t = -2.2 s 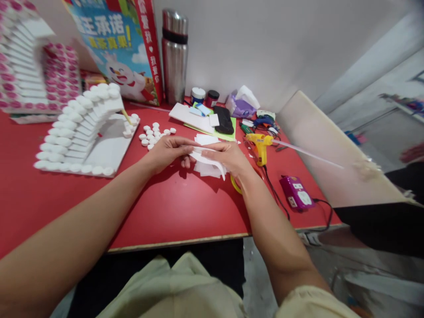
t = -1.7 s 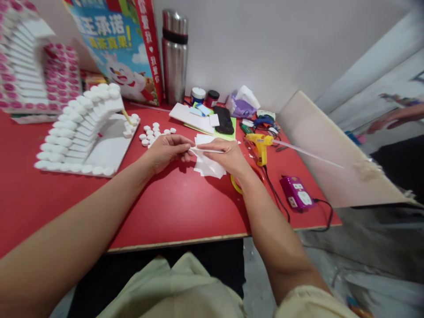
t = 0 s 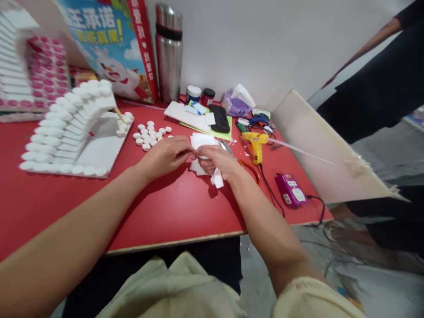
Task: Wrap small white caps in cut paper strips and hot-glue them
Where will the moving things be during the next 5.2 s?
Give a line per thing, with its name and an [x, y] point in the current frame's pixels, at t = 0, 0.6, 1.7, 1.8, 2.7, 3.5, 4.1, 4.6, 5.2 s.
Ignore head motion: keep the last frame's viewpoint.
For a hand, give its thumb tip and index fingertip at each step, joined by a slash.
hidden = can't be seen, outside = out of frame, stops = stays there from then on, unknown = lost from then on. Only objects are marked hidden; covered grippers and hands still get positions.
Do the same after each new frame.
white tissue paper strip: [214, 173] [213, 177] [189, 156] [189, 156] [211, 179] [212, 169] [211, 168] [212, 177] [212, 178]
right hand: [192, 152]/[195, 158] [195, 155]/[196, 162] [195, 157]/[195, 166] [194, 157]/[195, 165] [193, 153]/[198, 164] [191, 146]/[193, 154] [191, 141]/[194, 153] [191, 148]/[197, 155] [195, 149]/[200, 160]

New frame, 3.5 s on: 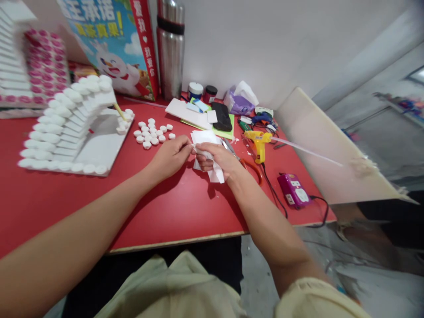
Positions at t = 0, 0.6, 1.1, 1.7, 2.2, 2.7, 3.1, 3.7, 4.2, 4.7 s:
white tissue paper strip: [213, 168] [213, 167] [214, 176] [214, 177] [214, 176] [215, 175] [215, 176] [206, 167] [211, 168] [210, 173]
left hand: [192, 146]/[188, 154] [193, 147]/[187, 154] [193, 149]/[189, 156] [194, 149]/[190, 156] [188, 153]/[190, 154] [195, 146]/[199, 150] [193, 148]/[197, 153] [191, 144]/[194, 148] [193, 143]/[197, 147] [195, 145]/[197, 149]
right hand: [193, 145]/[195, 152] [193, 140]/[195, 152] [192, 146]/[198, 154] [196, 148]/[202, 158] [196, 146]/[201, 159] [195, 144]/[197, 154] [195, 146]/[199, 158] [195, 141]/[196, 147] [193, 142]/[202, 147] [196, 145]/[202, 148]

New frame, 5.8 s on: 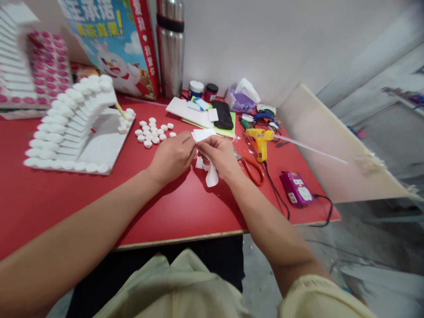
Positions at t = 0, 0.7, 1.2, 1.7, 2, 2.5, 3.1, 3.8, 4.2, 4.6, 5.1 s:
white tissue paper strip: [211, 173] [214, 174] [204, 151] [209, 161] [210, 163] [208, 161] [210, 169] [212, 164] [209, 165] [212, 167] [210, 158]
left hand: [195, 145]/[193, 151] [197, 146]/[199, 150] [194, 144]/[195, 147] [194, 142]/[195, 146] [194, 141]/[196, 145] [196, 143]/[195, 148] [196, 143]/[203, 146] stops
right hand: [196, 144]/[202, 149] [196, 145]/[200, 149] [193, 147]/[200, 147] [199, 132]/[201, 143] [197, 138]/[198, 143] [194, 143]/[201, 148] [197, 138]/[201, 146] [194, 141]/[202, 147] [194, 142]/[201, 147] [196, 143]/[201, 146] [201, 131]/[203, 142]

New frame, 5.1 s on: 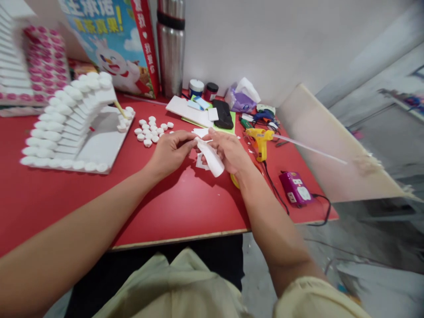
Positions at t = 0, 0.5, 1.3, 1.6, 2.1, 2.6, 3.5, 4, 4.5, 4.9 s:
white tissue paper strip: [210, 157] [204, 146] [211, 156] [204, 153] [198, 138] [203, 150] [200, 142] [203, 149] [199, 147] [199, 147]
right hand: [202, 131]/[203, 141] [193, 138]/[201, 149] [198, 138]/[195, 140] [194, 141]/[199, 140] [194, 136]/[198, 146] [197, 144]/[203, 149] [196, 141]/[198, 150] [200, 142]/[199, 144] [200, 142]/[193, 140] [199, 145]/[195, 146]

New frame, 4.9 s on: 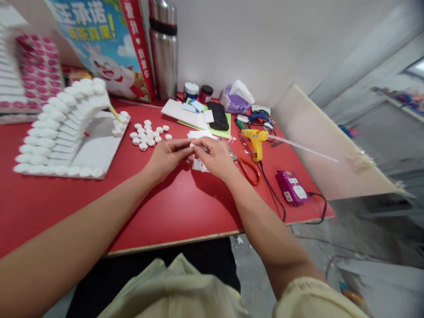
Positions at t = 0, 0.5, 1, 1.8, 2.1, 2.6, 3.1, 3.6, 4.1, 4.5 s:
left hand: [197, 150]/[199, 145] [195, 146]/[197, 146] [191, 143]/[196, 143] [194, 145]/[198, 147] [195, 145]/[196, 147] [192, 141]/[194, 140] [195, 142]/[195, 142] [193, 141]/[195, 141] [192, 141]/[198, 144] [195, 147]/[196, 147]
right hand: [195, 147]/[190, 149] [191, 145]/[197, 149] [189, 142]/[192, 146] [191, 144]/[197, 147] [191, 145]/[197, 148] [199, 137]/[188, 143] [190, 142]/[185, 139] [192, 142]/[197, 159] [193, 140]/[197, 156] [191, 144]/[199, 160]

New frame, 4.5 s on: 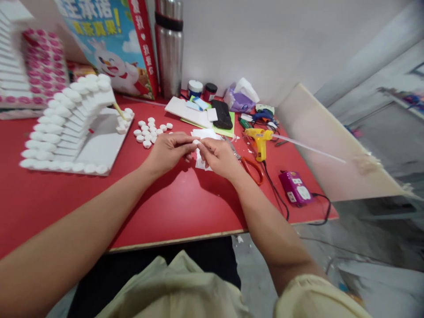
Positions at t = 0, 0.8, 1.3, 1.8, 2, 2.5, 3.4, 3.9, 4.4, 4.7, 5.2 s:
white tissue paper strip: [198, 148] [205, 146] [204, 151] [198, 147] [196, 143] [199, 148] [198, 145] [205, 146] [202, 142] [196, 140] [197, 138]
right hand: [196, 142]/[203, 159] [208, 131]/[195, 146] [198, 141]/[195, 146] [198, 142]/[202, 148] [198, 144]/[199, 149] [199, 144]/[202, 151] [198, 145]/[204, 152] [210, 125]/[197, 142] [201, 134]/[197, 141] [195, 141]/[193, 148] [197, 140]/[197, 150]

